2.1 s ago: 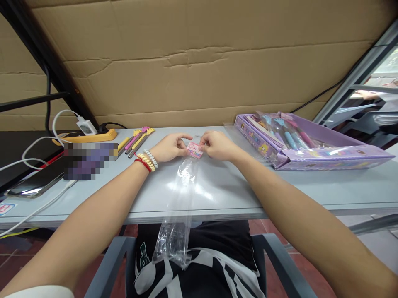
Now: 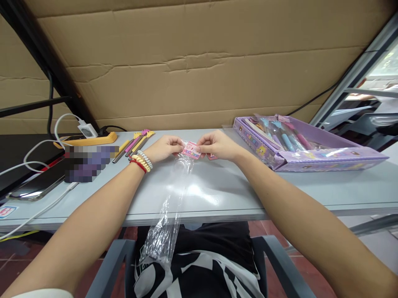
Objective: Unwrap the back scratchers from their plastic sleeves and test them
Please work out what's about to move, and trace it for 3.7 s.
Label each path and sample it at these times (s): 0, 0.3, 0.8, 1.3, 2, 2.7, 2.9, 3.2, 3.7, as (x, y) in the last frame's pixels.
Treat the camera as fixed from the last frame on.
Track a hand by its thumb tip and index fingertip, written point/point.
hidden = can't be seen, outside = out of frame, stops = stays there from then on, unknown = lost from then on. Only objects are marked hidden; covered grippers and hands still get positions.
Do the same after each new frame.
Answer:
clear plastic sleeve: (170, 204) (172, 207) (181, 199) (178, 197) (177, 199) (180, 210) (187, 198) (196, 155) (215, 119)
pink label card: (192, 151) (191, 150) (202, 137) (216, 143) (213, 154) stops
left hand: (185, 150)/(184, 150) (188, 150)/(185, 150) (178, 147)/(178, 147) (173, 151)/(176, 152) (175, 152)/(176, 153) (188, 151)/(188, 149) (191, 158)/(190, 154) (181, 140)/(178, 141) (178, 125)/(175, 130)
right hand: (194, 151)/(197, 152) (195, 151)/(197, 151) (206, 140)/(206, 139) (220, 146)/(216, 144) (216, 157)/(216, 151) (195, 151)/(199, 153) (199, 143)/(201, 146) (190, 151)/(195, 132) (222, 138)/(214, 123)

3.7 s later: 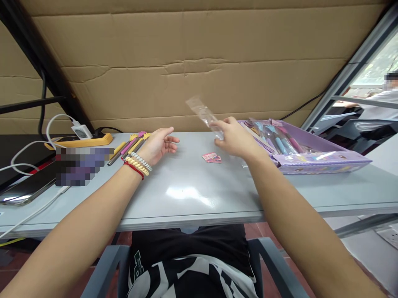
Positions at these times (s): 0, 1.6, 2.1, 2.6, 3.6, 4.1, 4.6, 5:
clear plastic sleeve: (211, 123) (240, 151) stops
purple back scratcher: hidden hidden hidden hidden hidden (286, 88) (212, 134) (200, 157)
clear plastic sleeve: hidden hidden hidden hidden hidden (291, 75) (208, 134) (197, 160)
purple handle grip: hidden hidden hidden hidden hidden (280, 112) (214, 154) (215, 170)
purple label card: hidden hidden hidden hidden hidden (301, 28) (203, 87) (172, 130)
left hand: (175, 128)/(172, 132) (183, 153)/(180, 150) (183, 158)/(181, 154) (184, 157)/(181, 149) (184, 158)/(181, 149) (184, 158)/(181, 149) (187, 145)/(183, 155) (188, 154)/(184, 155)
right hand: (218, 141)/(210, 126) (258, 136)/(263, 137) unknown

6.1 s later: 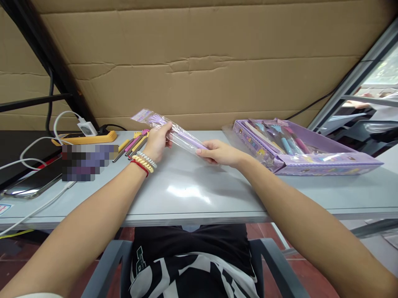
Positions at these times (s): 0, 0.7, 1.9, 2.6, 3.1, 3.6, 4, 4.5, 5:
purple back scratcher: (182, 136) (174, 131) (175, 132) (179, 131) (188, 132) (233, 112) (228, 103) (236, 128) (215, 133)
clear plastic sleeve: (176, 135) (168, 131) (169, 131) (169, 128) (157, 128) (158, 137) (175, 168) (176, 174) (176, 174)
purple handle grip: (196, 145) (189, 137) (190, 142) (193, 140) (202, 135) (245, 116) (233, 113) (214, 137) (196, 139)
purple label card: (142, 116) (130, 118) (139, 110) (136, 109) (110, 111) (136, 116) (177, 140) hidden hidden
left hand: (172, 123)/(171, 131) (175, 123)/(172, 133) (167, 117)/(167, 127) (155, 113)/(156, 119) (128, 119)/(128, 119) (145, 122)/(140, 124) (177, 137)/(168, 135) (198, 143)/(198, 145) (185, 136)/(180, 146)
right hand: (194, 153)/(206, 157) (201, 149)/(202, 140) (200, 153)/(206, 155) (198, 150)/(207, 153) (208, 141)/(216, 143) (259, 102)/(256, 117) (233, 115)/(236, 118) (201, 137)/(203, 140) (229, 105)/(217, 129)

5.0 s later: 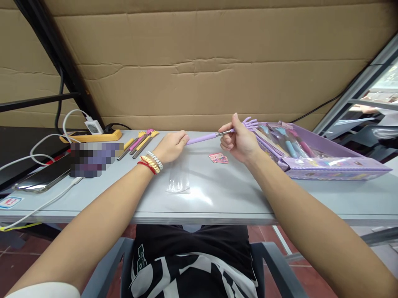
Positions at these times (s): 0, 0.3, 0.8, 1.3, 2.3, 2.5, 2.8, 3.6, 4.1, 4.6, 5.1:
purple back scratcher: (219, 134) (211, 143) (220, 140) (217, 150) (272, 119) (242, 133) (238, 135) (212, 139) (198, 142) (151, 140) (154, 137)
purple handle grip: (200, 139) (198, 145) (203, 145) (202, 150) (152, 122) (141, 127) (138, 132) (164, 161) stops
left hand: (188, 137)/(184, 146) (204, 146)/(202, 150) (206, 149)/(196, 155) (208, 151)/(194, 159) (154, 128)/(152, 130) (147, 135)/(141, 131) (147, 136)/(137, 139) (197, 147)/(189, 156) (184, 147)/(177, 153) (150, 148)/(147, 144) (161, 144)/(152, 146)
right hand: (233, 107)/(221, 130) (211, 124)/(204, 144) (202, 135)/(217, 146) (203, 147)/(220, 157) (255, 112)/(264, 133) (227, 127)/(240, 145) (223, 132)/(235, 147) (237, 108)/(231, 130) (218, 122)/(217, 133) (207, 137)/(209, 140) (203, 145)/(205, 149)

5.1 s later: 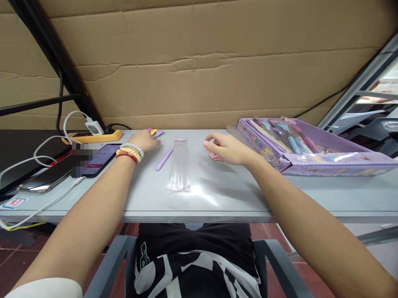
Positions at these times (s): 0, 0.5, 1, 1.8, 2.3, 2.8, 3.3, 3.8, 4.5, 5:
purple back scratcher: (154, 137) (154, 136) (152, 140) (150, 144) stops
clear plastic sleeve: (179, 166) (179, 166) (179, 166) (176, 165) (189, 162) (204, 220) (191, 223) (189, 223) (190, 226) (171, 227)
purple label card: (180, 139) (180, 139) (180, 139) (191, 140) (212, 129) (200, 148) (200, 153) (198, 154) (199, 156) (205, 151)
left hand: (161, 143)/(152, 146) (157, 143)/(151, 146) (147, 138)/(141, 139) (188, 157)/(170, 160) (200, 163)/(185, 161) (205, 158)/(201, 154) (203, 163)/(198, 160) (202, 165)/(197, 161) (201, 166)/(197, 162) (198, 167)/(200, 160)
right hand: (203, 143)/(205, 148) (203, 146)/(207, 151) (202, 149)/(208, 153) (211, 154)/(214, 150) (211, 136)/(216, 124) (200, 147)/(199, 146) (212, 148)/(207, 156) (206, 152)/(201, 150) (204, 153)/(204, 155) (210, 146)/(212, 150)

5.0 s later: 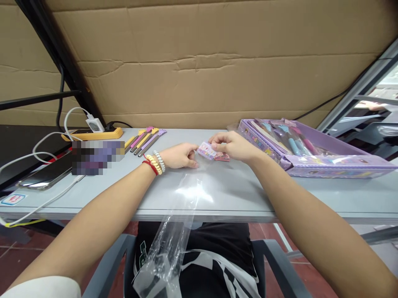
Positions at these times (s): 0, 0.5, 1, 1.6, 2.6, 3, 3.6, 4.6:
clear plastic sleeve: (174, 225) (189, 212) (194, 142) (247, 143) (249, 149) stops
purple label card: (208, 151) (219, 154) (217, 154) stops
left hand: (200, 167)/(202, 159) (204, 159)/(202, 151) (176, 123)/(169, 122) (192, 132)/(188, 130) (198, 141)/(195, 140) (201, 148)/(197, 148) (201, 153)/(198, 152) (200, 158)/(199, 154)
right hand: (212, 146)/(214, 150) (216, 145)/(219, 147) (206, 163)/(199, 135) (250, 143)/(252, 138) (264, 128)/(268, 133) (282, 143)/(280, 146) (280, 149)/(282, 150) (283, 146)/(284, 147)

